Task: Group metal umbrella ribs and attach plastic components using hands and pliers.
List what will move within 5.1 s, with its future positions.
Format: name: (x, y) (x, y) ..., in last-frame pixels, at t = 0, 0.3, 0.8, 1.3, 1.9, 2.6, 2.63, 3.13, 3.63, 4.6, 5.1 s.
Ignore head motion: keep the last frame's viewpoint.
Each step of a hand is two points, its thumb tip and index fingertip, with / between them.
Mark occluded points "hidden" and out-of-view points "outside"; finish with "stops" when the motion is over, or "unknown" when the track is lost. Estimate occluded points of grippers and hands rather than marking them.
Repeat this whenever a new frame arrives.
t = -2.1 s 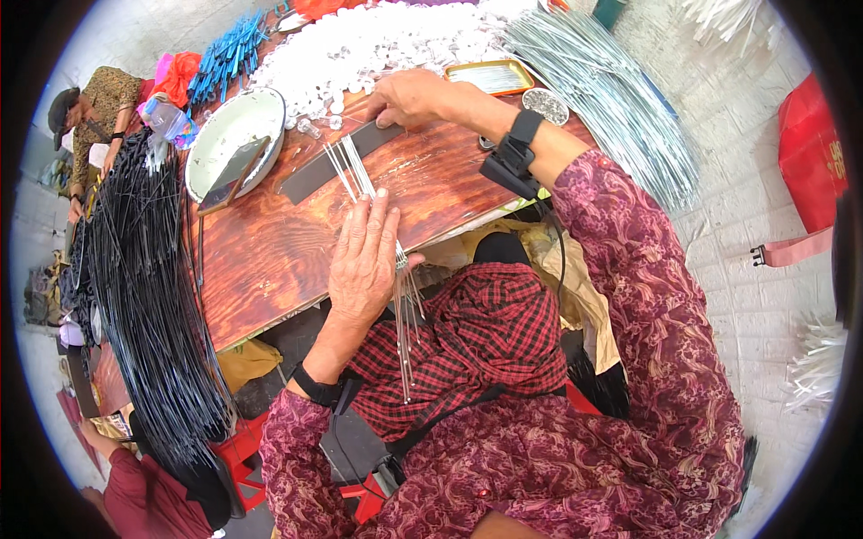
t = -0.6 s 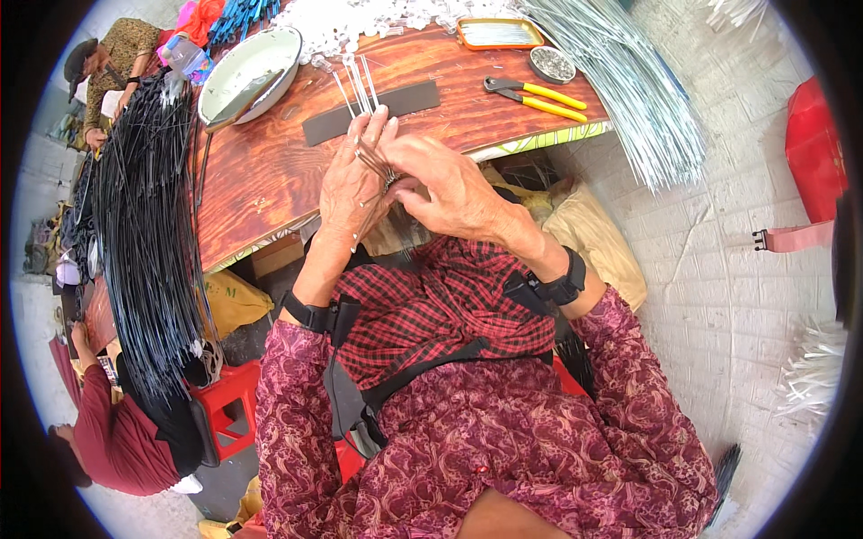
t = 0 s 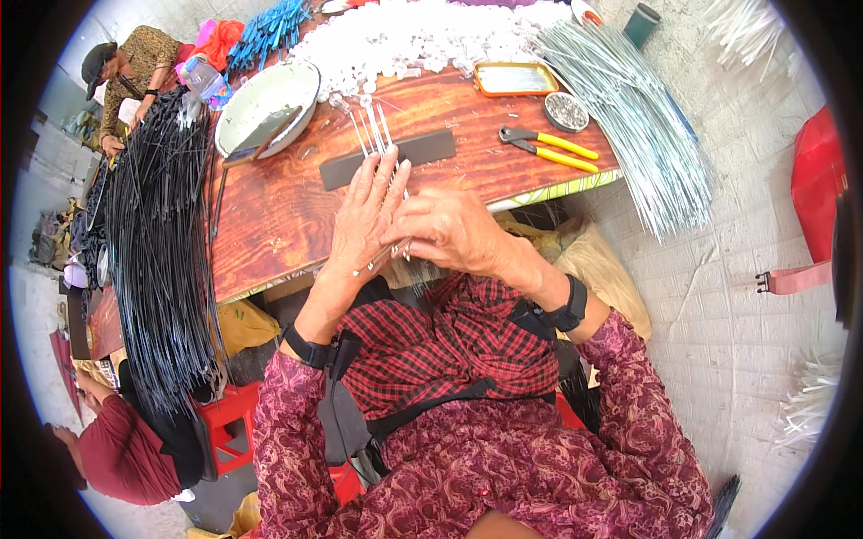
left hand: (406, 221)/(406, 164) (409, 216)/(396, 157) (425, 234)/(370, 159) (434, 236)/(375, 163) (431, 235)/(373, 164) (432, 235)/(378, 159) (432, 235)/(381, 160) (430, 235)/(390, 159) (434, 236)/(394, 163) (434, 233)/(384, 160) (436, 235)/(373, 158)
right hand: (401, 257)/(388, 237) (397, 249)/(396, 231) (433, 208)/(403, 193) (391, 108)/(372, 101) (391, 106)/(382, 100) (375, 109)/(360, 106) stops

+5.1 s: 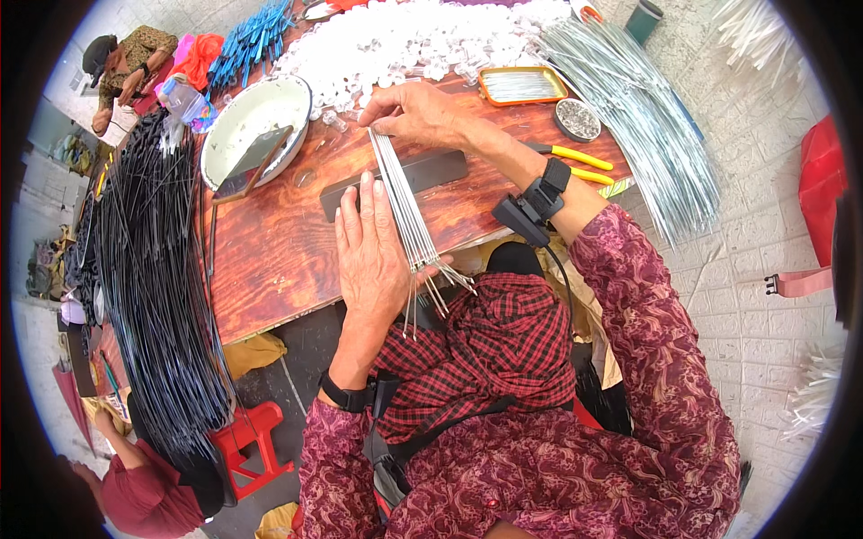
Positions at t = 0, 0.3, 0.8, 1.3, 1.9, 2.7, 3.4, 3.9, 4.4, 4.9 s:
bundle of metal umbrella ribs: (417, 243) (416, 241) (415, 241) (416, 242) (412, 235) (397, 217) (412, 239) (416, 245) stops
short thin wire pin: hidden hidden hidden hidden hidden hidden hidden (466, 79) (383, 124) (383, 124)
right hand: (376, 126)/(362, 122) (376, 123)/(358, 123) (390, 116)/(365, 120) (397, 117)/(373, 113) (451, 258)/(411, 237) (411, 282)/(389, 253) (513, 90)/(511, 89) (470, 75)/(470, 75) (402, 120)/(386, 124) (400, 119)/(382, 122)

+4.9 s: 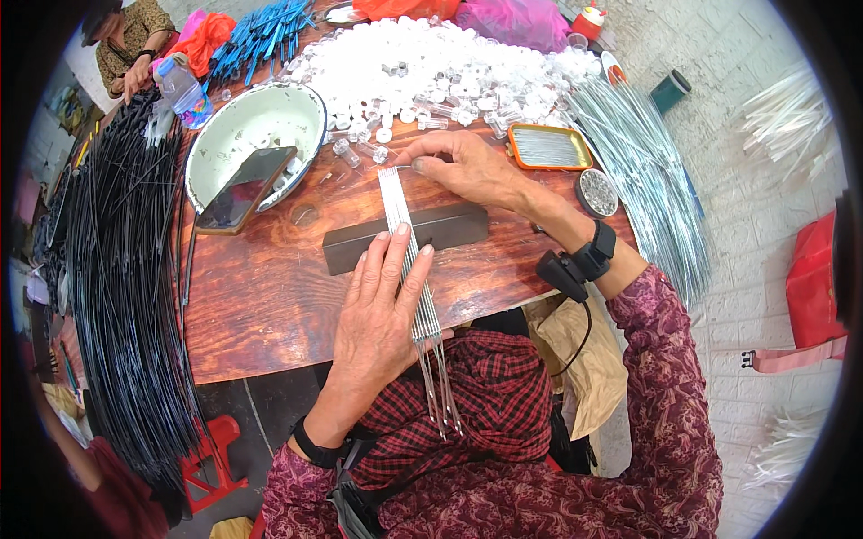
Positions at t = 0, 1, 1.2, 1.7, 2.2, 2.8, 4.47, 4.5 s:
bundle of metal umbrella ribs: (423, 313) (424, 315) (424, 315) (425, 317) (425, 316) (424, 317) (405, 285) (407, 285)
right hand: (422, 165)/(400, 163) (413, 167)/(397, 164) (412, 164)/(396, 160) (410, 168)/(391, 164) (412, 168)/(388, 165) (409, 168)/(390, 165) (408, 346)/(405, 323) (410, 346)/(407, 322)

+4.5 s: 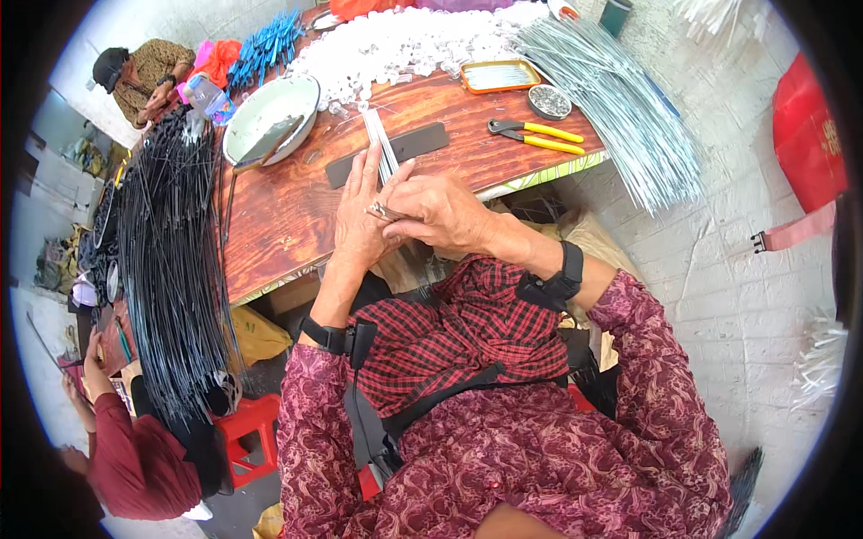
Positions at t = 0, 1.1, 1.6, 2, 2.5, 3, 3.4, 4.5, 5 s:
bundle of metal umbrella ribs: (390, 189) (395, 199) (399, 198) (400, 199) (399, 201) (397, 206) (397, 207) (393, 204) (392, 200)
short thin wire pin: (375, 108) hidden hidden hidden hidden hidden hidden (400, 107) (397, 109)
left hand: (405, 217)/(413, 161) (392, 201)/(397, 171) (388, 200)/(388, 168) (385, 197)/(383, 168) (381, 195)/(374, 163) (380, 196)/(373, 162) (373, 195)/(366, 162) (367, 191)/(359, 160) (377, 195)/(374, 165)
right hand: (394, 232)/(389, 213) (405, 211)/(404, 199) (406, 211)/(405, 201) (413, 206)/(410, 197) (413, 199)/(413, 191) (409, 203)/(411, 193) (414, 194)/(417, 190) (424, 190)/(429, 183) (397, 211)/(401, 197)

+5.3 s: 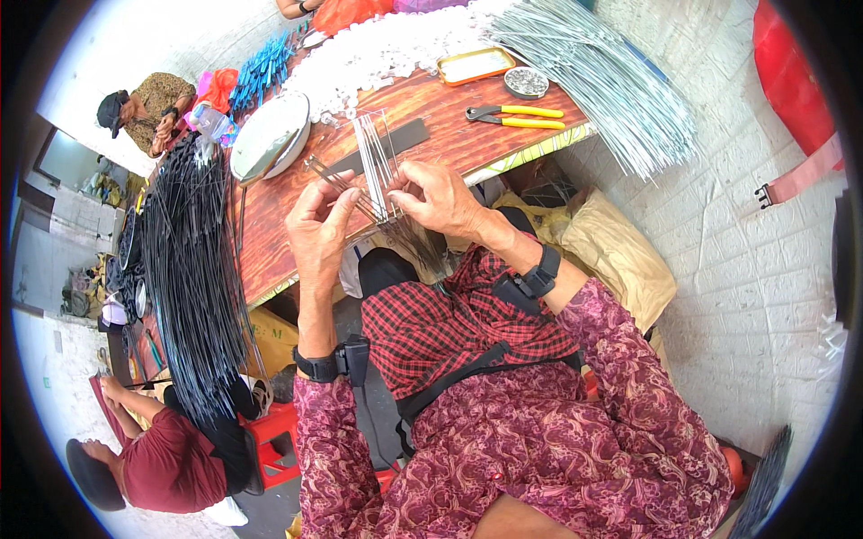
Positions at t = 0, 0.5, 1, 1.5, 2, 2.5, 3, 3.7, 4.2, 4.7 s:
left hand: (356, 195)/(351, 179) (355, 194)/(347, 175) (355, 193)/(348, 176) (357, 195)/(353, 182) (353, 195)/(348, 178) (348, 197)/(342, 179) (360, 196)/(357, 178) (352, 195)/(347, 193) (353, 201)/(350, 187) (340, 191)/(335, 171)
right hand: (392, 198)/(395, 188) (391, 200)/(396, 192) (386, 201)/(392, 192) (377, 207)/(383, 196) (381, 206)/(383, 194) (381, 205)/(393, 194) (381, 208)/(383, 193) (382, 204)/(386, 196) (379, 209)/(377, 198) (376, 210)/(376, 201)

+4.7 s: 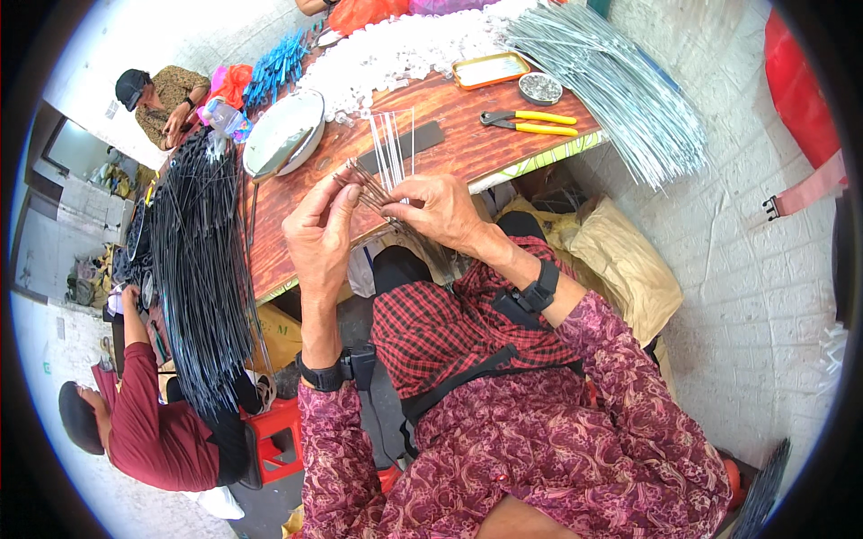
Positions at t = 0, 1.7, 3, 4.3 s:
right hand: (388, 210)/(389, 201) (394, 205)/(393, 195) (403, 196)/(408, 191) (406, 190)/(407, 189)

